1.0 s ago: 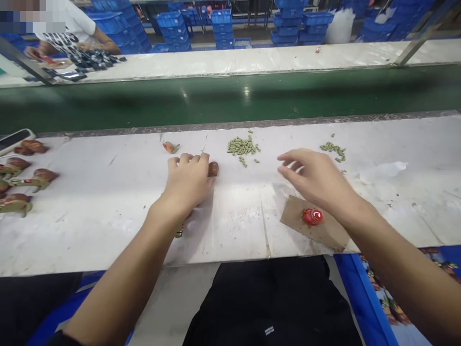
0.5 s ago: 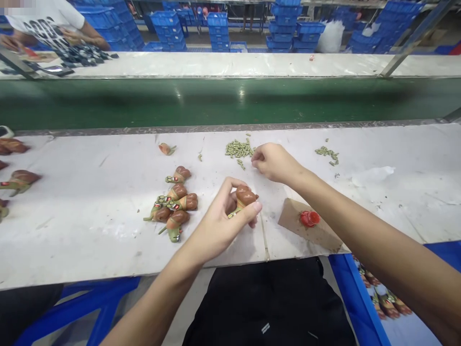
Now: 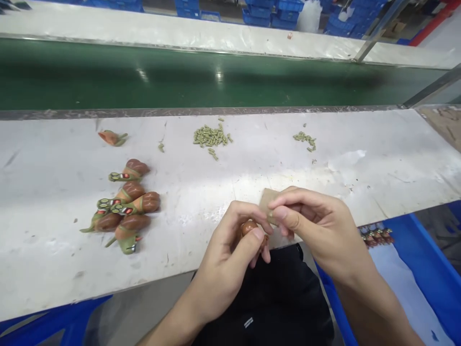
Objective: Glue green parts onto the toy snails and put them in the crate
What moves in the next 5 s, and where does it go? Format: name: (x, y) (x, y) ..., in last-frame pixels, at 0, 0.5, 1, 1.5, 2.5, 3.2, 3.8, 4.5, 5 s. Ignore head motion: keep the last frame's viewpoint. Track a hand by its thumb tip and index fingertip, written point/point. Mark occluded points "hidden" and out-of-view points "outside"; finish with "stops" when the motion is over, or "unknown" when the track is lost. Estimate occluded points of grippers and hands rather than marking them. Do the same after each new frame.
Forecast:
green and brown toy snail: (247, 232) (266, 244) (275, 238) (276, 234) (274, 239) (273, 244) (270, 233) (262, 231) (273, 234)
small green plastic part: (272, 217) (298, 221) (295, 202) (297, 207) (291, 227) (286, 229) (273, 221) (263, 215) (276, 211)
left hand: (268, 223)/(269, 222) (279, 236)/(280, 232) (281, 234)/(287, 227) (280, 232)/(285, 225) (288, 239)/(292, 231) (287, 245)/(292, 236) (271, 225)/(271, 224) (260, 223)/(256, 221) (283, 232)/(279, 220)
right hand: (269, 210)/(269, 213) (299, 218)/(299, 219) (302, 201)/(292, 204) (302, 208)/(294, 213) (293, 223)/(294, 224) (287, 227)/(285, 227) (316, 175)/(308, 163) (306, 158)/(295, 157) (306, 202)/(299, 206)

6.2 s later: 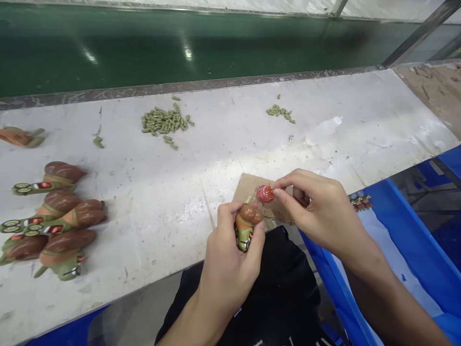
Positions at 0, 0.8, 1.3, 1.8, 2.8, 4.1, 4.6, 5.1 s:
green and brown toy snail: (247, 224) (244, 233) (250, 236) (254, 239) (291, 259) (352, 228) hidden hidden
green and brown toy snail: (81, 215) (81, 215) (81, 215) (81, 215) (81, 215) (81, 215) (81, 215) (122, 213)
small green plastic part: (249, 200) (238, 220) (247, 224) (257, 227) hidden hidden hidden hidden
small green plastic part: (272, 190) (269, 216) (266, 221) (267, 226) hidden hidden hidden hidden
left hand: (259, 221)/(250, 211) (257, 234)/(260, 226) (265, 242)/(264, 230) (271, 245)/(270, 235) (301, 265)/(300, 257) (294, 258)/(292, 246) (134, 263)/(131, 244) (125, 219)/(122, 208)
right hand: (278, 190)/(271, 198) (269, 212)/(268, 216) (266, 217)/(264, 218) (269, 224)/(263, 228) (309, 285)/(283, 257) (355, 218)/(357, 220) unknown

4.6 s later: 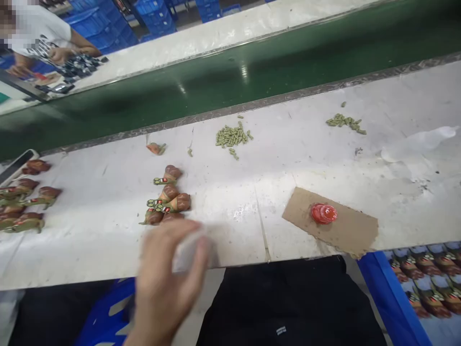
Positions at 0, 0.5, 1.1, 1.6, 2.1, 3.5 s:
green and brown toy snail: (176, 203) (200, 204) (227, 227) (234, 210) (234, 207) (238, 208)
translucent glue bottle: (419, 145) (419, 145) (419, 145) (419, 145) (429, 155) (379, 230)
left hand: (209, 244)/(210, 230) (203, 209)/(202, 200) (238, 223)/(228, 213) (243, 212)/(238, 201) (244, 209)/(239, 199) (249, 208)/(242, 203)

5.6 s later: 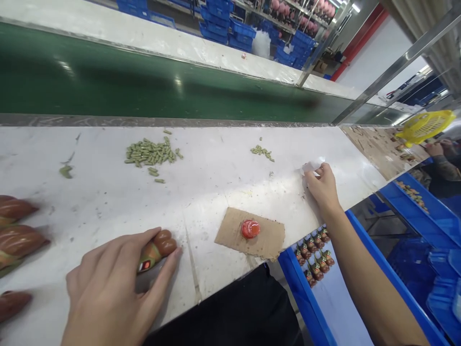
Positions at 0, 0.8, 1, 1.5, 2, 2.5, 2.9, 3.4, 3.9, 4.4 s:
green and brown toy snail: (156, 251) (135, 281) (135, 287) (144, 317) (217, 304) (227, 291) (227, 287) (233, 286) (239, 282) (238, 283)
small green plastic part: (159, 181) (159, 181) (161, 193) (170, 272) (248, 289) (265, 239) (262, 229) (265, 236) (257, 257) (254, 258)
left hand: (166, 249)/(159, 238) (156, 268)/(140, 256) (154, 275)/(144, 259) (158, 290)/(170, 272) (244, 283)/(253, 296) (236, 277)/(242, 266) (238, 272)/(242, 271) (244, 273)/(250, 265) stops
right hand: (300, 167)/(308, 167) (172, 186)/(167, 190) (158, 188)/(157, 198) (162, 279)/(167, 275) (248, 287)/(247, 284) (267, 241)/(263, 241) (268, 231)/(258, 231) (269, 237)/(263, 237) (255, 254)/(257, 253) (253, 255)/(254, 255)

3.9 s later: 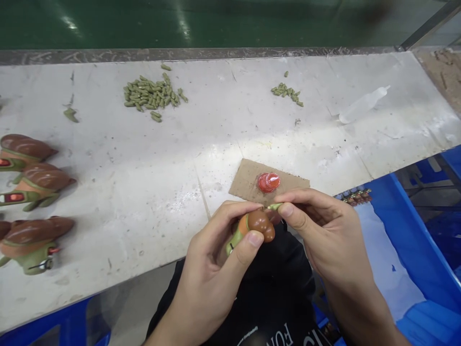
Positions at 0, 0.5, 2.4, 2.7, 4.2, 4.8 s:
green and brown toy snail: (251, 230) (250, 230) hidden (219, 229) (242, 222) (244, 227)
small green plastic part: (274, 207) (270, 208) hidden (215, 198) (244, 200) (250, 205)
small green plastic part: hidden hidden (306, 121) (302, 175) (268, 208) (262, 215)
right hand: (271, 204)/(274, 202) (269, 206)/(271, 205) (308, 128)/(300, 124) (296, 180)/(300, 176) (265, 204)/(265, 206) (260, 215)/(257, 217)

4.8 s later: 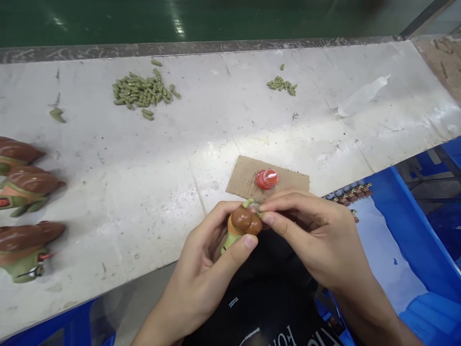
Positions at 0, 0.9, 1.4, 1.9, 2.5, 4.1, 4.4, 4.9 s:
green and brown toy snail: (242, 226) (275, 250) (287, 266) (316, 253) (374, 214) hidden hidden hidden
green and brown toy snail: (25, 248) (25, 248) hidden hidden hidden outside (92, 267) (135, 260)
small green plastic part: (247, 203) (279, 235) (287, 255) hidden hidden hidden hidden hidden
small green plastic part: (260, 213) (297, 236) (317, 253) hidden hidden hidden hidden hidden
left hand: (259, 228)/(261, 219) (286, 253)/(296, 242) (294, 267)/(313, 253) (337, 260)/(320, 256) (305, 239)/(291, 227) (38, 255)/(31, 249) (102, 272)/(103, 255) (134, 259)/(160, 237)
right hand: (258, 214)/(255, 215) (291, 238)/(290, 234) (312, 261)/(311, 253) (329, 272)/(316, 248) (362, 207)/(367, 204) (223, 122)/(220, 122) (144, 126)/(152, 124) (124, 129)/(128, 131)

